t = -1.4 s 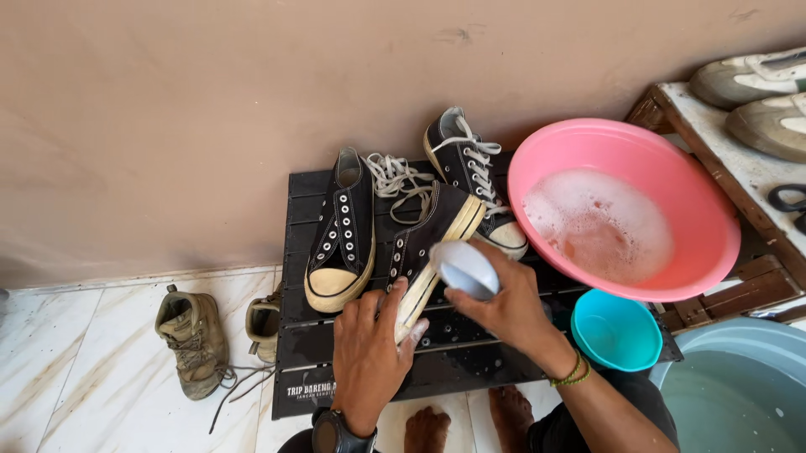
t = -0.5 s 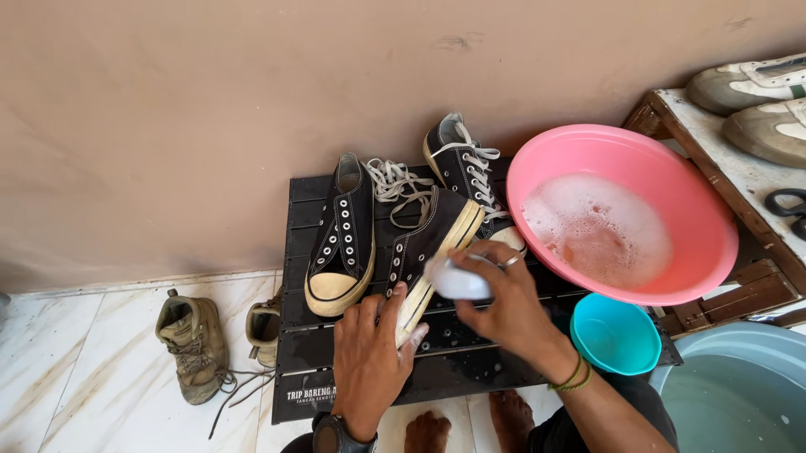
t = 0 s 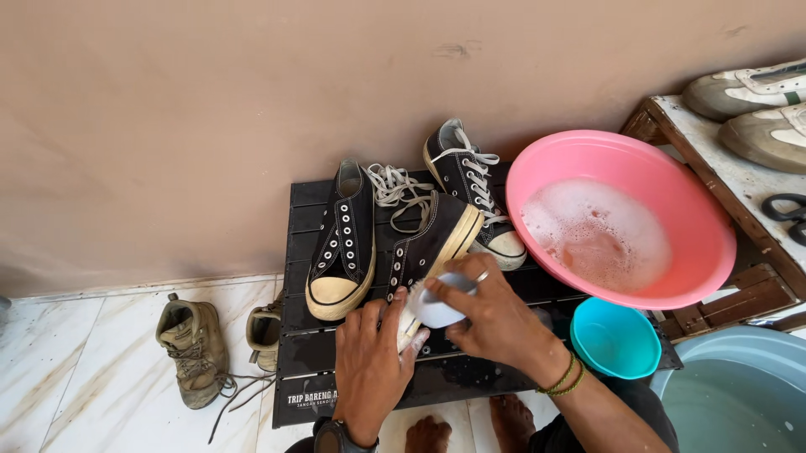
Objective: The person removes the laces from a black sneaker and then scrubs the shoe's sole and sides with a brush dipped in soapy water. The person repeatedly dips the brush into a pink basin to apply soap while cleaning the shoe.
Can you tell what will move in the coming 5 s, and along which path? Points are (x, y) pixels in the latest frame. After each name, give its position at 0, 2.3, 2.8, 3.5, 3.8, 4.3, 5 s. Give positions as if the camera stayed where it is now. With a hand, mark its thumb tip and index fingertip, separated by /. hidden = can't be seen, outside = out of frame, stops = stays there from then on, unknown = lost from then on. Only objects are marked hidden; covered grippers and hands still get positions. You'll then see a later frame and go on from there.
black unlaced canvas sneaker: (418, 272) hidden hidden (380, 302) (413, 277) (412, 273) (407, 271)
pale blue scrub brush: (443, 301) (407, 311) (408, 303) (408, 299) (437, 306) (428, 288) (436, 281)
right hand: (449, 315)/(428, 285) (412, 330)/(419, 306) (412, 323)/(420, 296) (400, 329)/(401, 277) (429, 339)/(424, 282) (448, 301)/(417, 276) (454, 293)/(427, 267)

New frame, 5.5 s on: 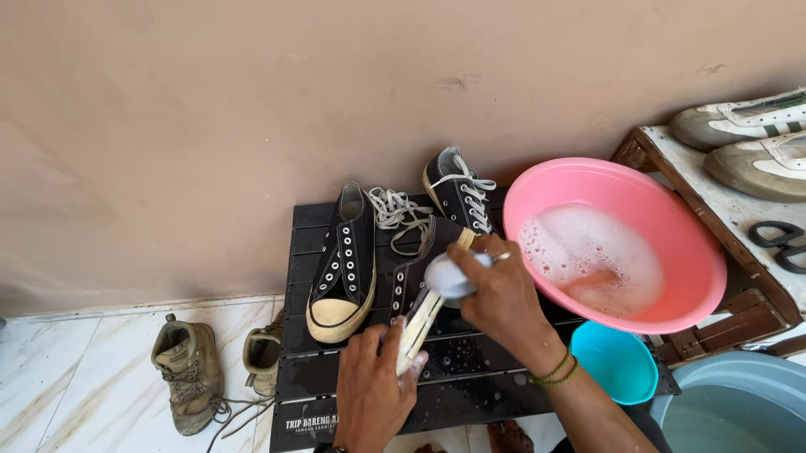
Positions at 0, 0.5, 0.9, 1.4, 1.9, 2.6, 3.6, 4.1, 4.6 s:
black unlaced canvas sneaker: (413, 292) (413, 297) (419, 304) (418, 304) (416, 305) (415, 297) (411, 309) (415, 303) (413, 300)
pale blue scrub brush: (455, 274) (451, 279) (475, 274) (485, 256) (454, 301) (424, 340) (449, 312) (415, 349) (419, 341)
left hand: (422, 358)/(400, 320) (417, 363)/(397, 321) (415, 372)/(404, 325) (410, 378)/(402, 325) (408, 365)/(401, 324) (402, 368)/(382, 324) (414, 361)/(386, 336) (403, 372)/(383, 334) (402, 370)/(383, 333)
right hand: (475, 287)/(451, 248) (466, 297)/(452, 250) (464, 306)/(483, 249) (473, 283)/(495, 231) (444, 333)/(458, 271) (415, 363)/(424, 315) (475, 318)/(432, 294) (415, 373)/(406, 314) (403, 379)/(418, 309)

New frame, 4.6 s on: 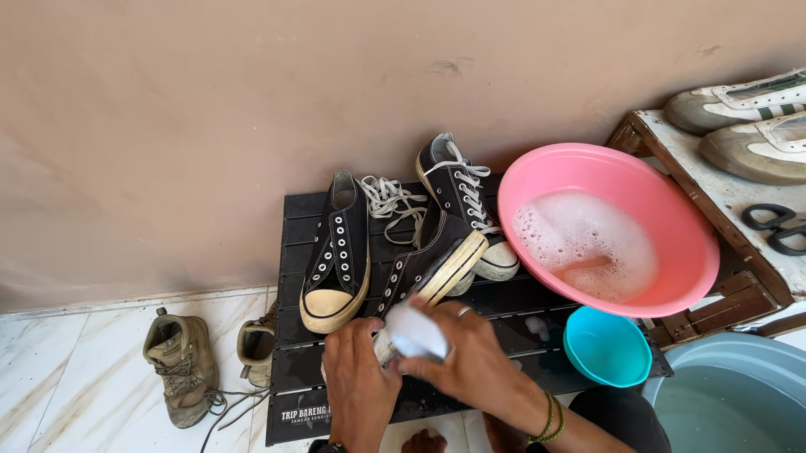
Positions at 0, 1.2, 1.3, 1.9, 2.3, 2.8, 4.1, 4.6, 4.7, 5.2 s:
pale blue scrub brush: (414, 331) (419, 325) (423, 318) (436, 311) (440, 313) (436, 320) (467, 289) (474, 281) (455, 302) (492, 251)
left hand: (397, 361)/(378, 323) (391, 355)/(377, 326) (392, 352)/(376, 326) (391, 358)/(392, 306) (397, 348)/(393, 302) (387, 358)/(394, 303) (385, 368)/(400, 308) stops
right hand: (399, 370)/(413, 298) (405, 354)/(419, 300) (403, 349)/(419, 295) (421, 347)/(435, 281) (426, 343)/(437, 281) (423, 355)/(430, 306) (454, 321)/(458, 264) (455, 315)/(464, 256) (442, 333)/(445, 273) (474, 278)/(483, 246)

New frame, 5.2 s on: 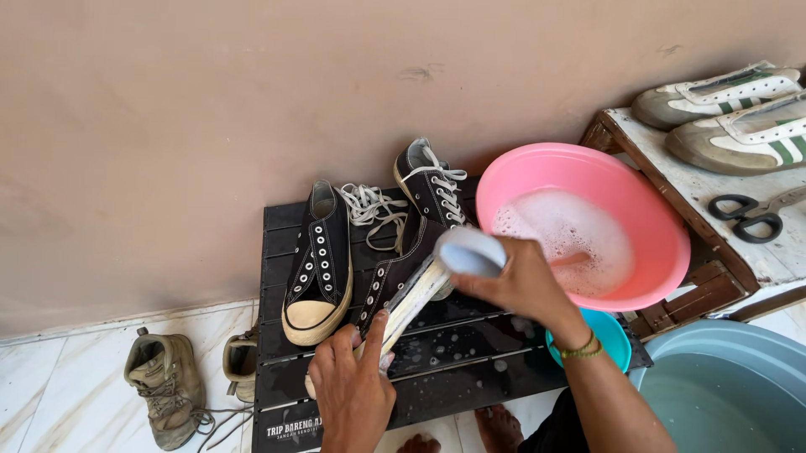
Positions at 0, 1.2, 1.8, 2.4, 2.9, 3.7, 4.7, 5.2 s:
black unlaced canvas sneaker: (392, 305) (389, 334) (386, 321) (381, 320) (380, 315) stops
pale blue scrub brush: (470, 254) (482, 312) (464, 295) (459, 288) (459, 274) (450, 283) (452, 273) (429, 304)
left hand: (370, 375)/(382, 316) (401, 366)/(410, 327) (381, 359)/(389, 311) (379, 351)/(382, 306) (386, 350)/(385, 308) (385, 354)/(385, 309) (386, 353)/(384, 308) (391, 347)/(384, 307)
right hand: (453, 282)/(461, 250) (464, 332)/(494, 284) (448, 324)/(458, 268) (442, 319)/(446, 276) (443, 299)/(456, 273) (434, 302)/(426, 260) (436, 291)/(424, 262) (423, 329)/(401, 303)

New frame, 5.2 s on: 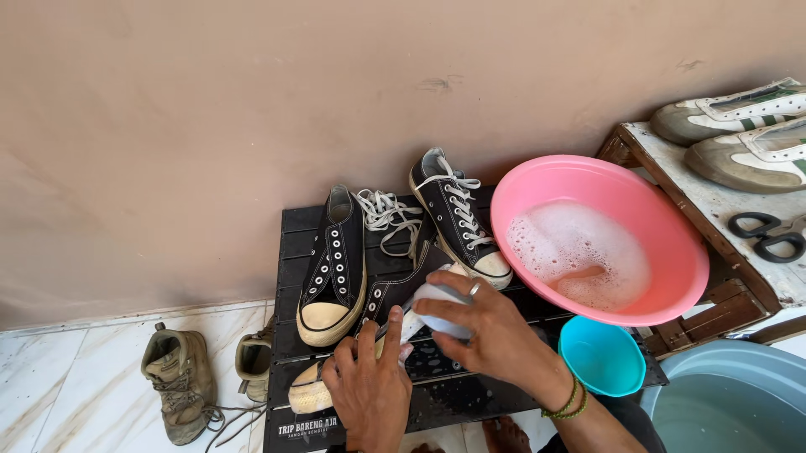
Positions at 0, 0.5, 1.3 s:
pale blue scrub brush: (442, 310) (466, 284) (457, 302)
right hand: (435, 333)/(415, 307) (451, 303)/(440, 272) (448, 327)/(430, 300)

